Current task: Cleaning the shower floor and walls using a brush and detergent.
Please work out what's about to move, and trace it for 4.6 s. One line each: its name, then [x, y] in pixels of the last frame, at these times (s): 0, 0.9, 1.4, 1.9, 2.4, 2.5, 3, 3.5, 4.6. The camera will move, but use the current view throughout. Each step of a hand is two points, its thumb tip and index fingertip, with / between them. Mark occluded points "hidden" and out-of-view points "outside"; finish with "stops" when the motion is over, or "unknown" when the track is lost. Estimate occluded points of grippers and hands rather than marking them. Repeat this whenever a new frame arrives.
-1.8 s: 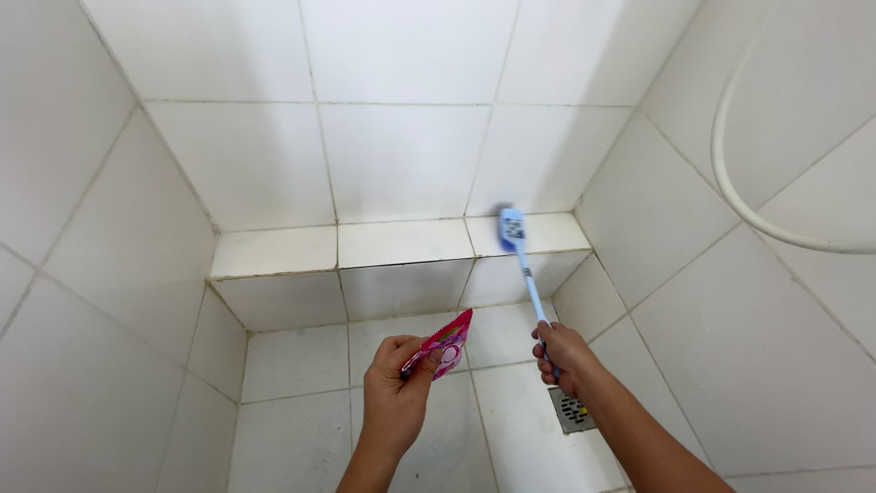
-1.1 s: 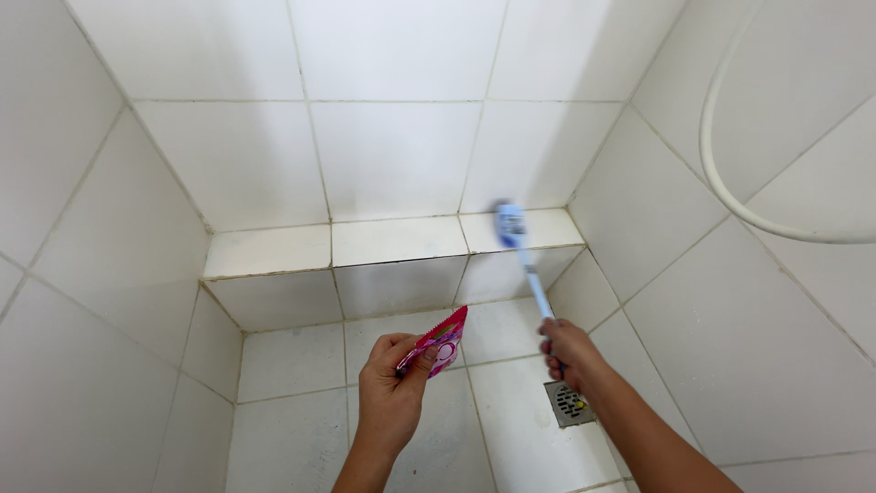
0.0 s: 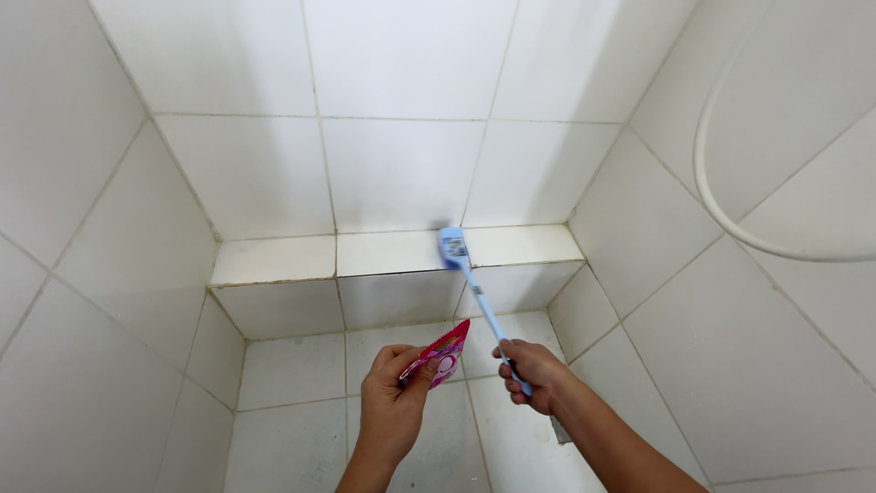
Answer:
light blue long-handled scrub brush: [478, 292] [436, 287] [327, 304] [377, 289] [223, 298] [216, 298] [219, 300] [221, 306] [355, 301]
pink detergent sachet: [441, 357] [438, 349] [410, 338] [392, 337] [359, 331] [358, 328] [363, 328] [372, 333] [384, 333]
left hand: [435, 359]/[435, 350] [432, 352]/[433, 344] [406, 348]/[401, 333] [386, 346]/[384, 331] [355, 343]/[346, 320] [353, 341]/[344, 318] [359, 345]/[350, 318] [366, 348]/[362, 325] [380, 343]/[378, 326]
right hand: [503, 343]/[498, 357] [454, 344]/[453, 317] [389, 337]/[382, 345] [389, 342]/[381, 350] [243, 347]/[238, 352] [236, 346]/[228, 351] [229, 354]/[225, 357] [235, 363]/[230, 370] [379, 346]/[357, 345]

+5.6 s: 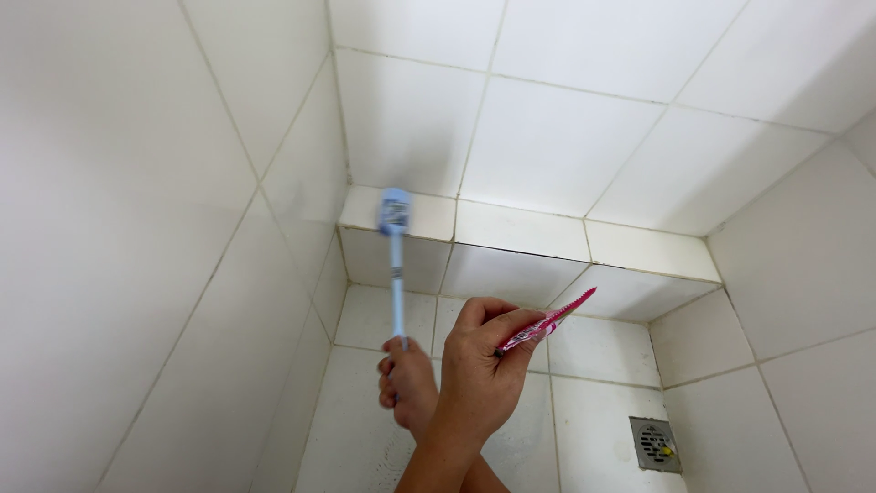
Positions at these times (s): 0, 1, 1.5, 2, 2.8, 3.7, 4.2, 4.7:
light blue long-handled scrub brush: [397, 273] [388, 282] [391, 283] [435, 300] [480, 305] [629, 314] [625, 318] [737, 332]
pink detergent sachet: [547, 323] [548, 325] [552, 326] [576, 340] [594, 359] [588, 360] [596, 370] [588, 375]
left hand: [541, 331]/[542, 311] [543, 333]/[543, 314] [545, 335]/[545, 314] [563, 351]/[566, 328] [579, 370]/[586, 348] [581, 364]/[584, 348] [588, 373]/[593, 355] [580, 378]/[587, 363]
right hand: [389, 341]/[382, 355] [385, 348]/[376, 362] [395, 349]/[385, 363] [442, 366]/[431, 378] [512, 369]/[494, 372] [623, 372]/[612, 382] [610, 380]/[601, 387] [755, 397]/[742, 402]

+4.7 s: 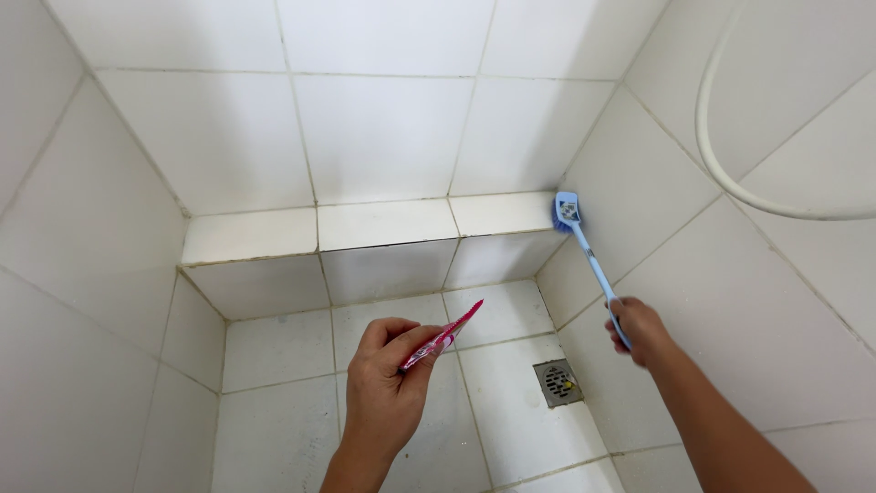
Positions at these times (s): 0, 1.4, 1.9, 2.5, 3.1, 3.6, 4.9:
light blue long-handled scrub brush: [590, 255] [490, 244] [492, 249] [476, 219] [386, 170] [399, 196] [517, 172]
pink detergent sachet: [442, 338] [434, 333] [427, 333] [420, 327] [407, 318] [394, 316] [374, 315]
left hand: [436, 344]/[440, 328] [427, 339]/[429, 324] [420, 339]/[423, 324] [414, 335]/[415, 319] [401, 327]/[401, 308] [388, 325]/[388, 307] [371, 319]/[368, 307]
right hand: [614, 305]/[607, 312] [529, 290]/[525, 276] [534, 303]/[529, 291] [538, 239]/[535, 240] [455, 194]/[459, 194] [463, 214]/[469, 213] [502, 236]/[496, 249]

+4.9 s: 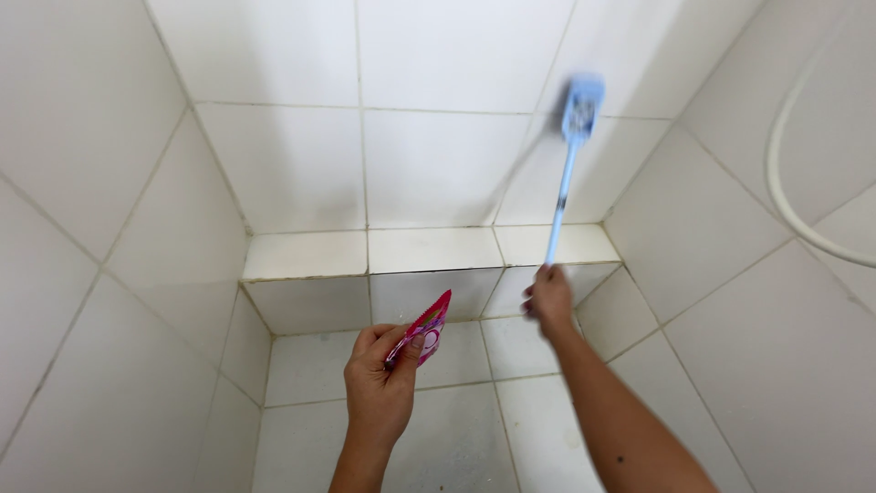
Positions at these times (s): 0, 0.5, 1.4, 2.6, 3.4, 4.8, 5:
light blue long-handled scrub brush: [561, 203] [472, 259] [483, 230] [472, 223] [470, 263] [606, 163] [598, 177]
pink detergent sachet: [423, 334] [426, 336] [449, 338] [434, 335] [426, 328] stops
left hand: [421, 337]/[417, 326] [422, 341]/[419, 330] [445, 343]/[445, 331] [429, 339]/[428, 325] [422, 332]/[420, 320] stops
right hand: [543, 264]/[536, 277] [447, 299]/[431, 310] [455, 261]/[431, 277] [447, 261]/[424, 284] [448, 291]/[438, 311] [574, 199]/[551, 227] [566, 208]/[546, 238]

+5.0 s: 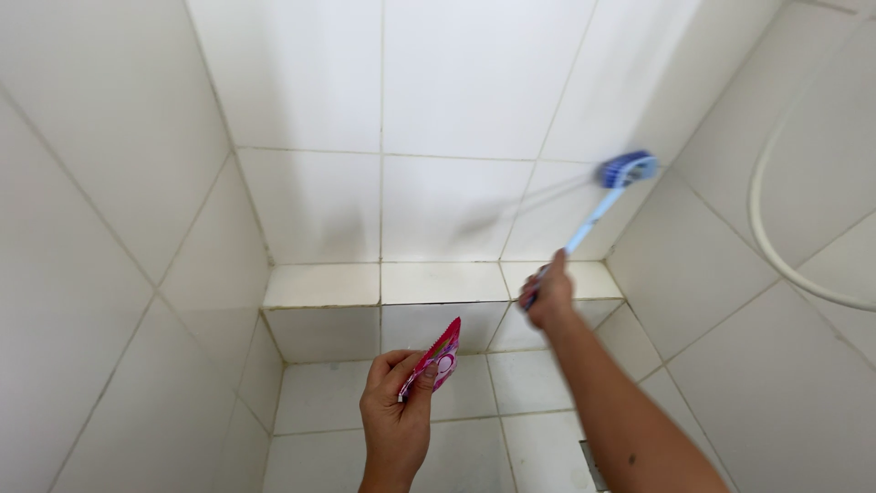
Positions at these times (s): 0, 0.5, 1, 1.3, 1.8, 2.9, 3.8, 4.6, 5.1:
light blue long-handled scrub brush: [594, 220] [506, 235] [554, 225] [475, 209] [490, 157] [513, 153] [377, 336] [455, 363] [483, 353]
right hand: [565, 249]/[546, 276] [489, 277]/[471, 301] [523, 270]/[510, 298] [484, 262]/[490, 288] [500, 217]/[508, 248] [523, 212]/[525, 248] [410, 388]/[423, 401] [484, 368]/[485, 372] [526, 355]/[530, 360]

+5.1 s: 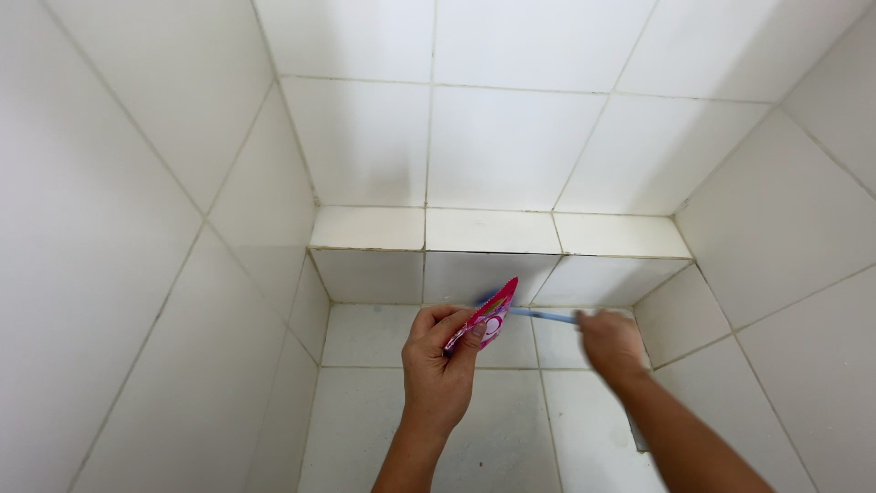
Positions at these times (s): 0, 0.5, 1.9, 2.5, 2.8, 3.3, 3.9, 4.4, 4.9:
light blue long-handled scrub brush: [535, 314] [520, 322] [496, 297] [449, 297] [435, 293] [429, 292] stops
pink detergent sachet: [486, 319] [484, 327] [509, 350] [509, 342] [542, 326] [562, 233] [560, 231] [565, 226] [564, 258]
left hand: [482, 323]/[480, 312] [482, 330]/[479, 319] [505, 342]/[497, 332] [505, 327]/[506, 334] [519, 348]/[503, 326] [506, 348]/[483, 338] [499, 349]/[478, 342] [500, 351]/[481, 341] [500, 349]/[471, 329]
right hand: [582, 319]/[586, 325] [575, 338]/[573, 338] [546, 359]/[530, 361] [509, 393]/[494, 387] [546, 349]/[523, 346] [571, 252]/[577, 251] [570, 250]/[576, 250] [574, 245]/[578, 248] [559, 283]/[559, 285]

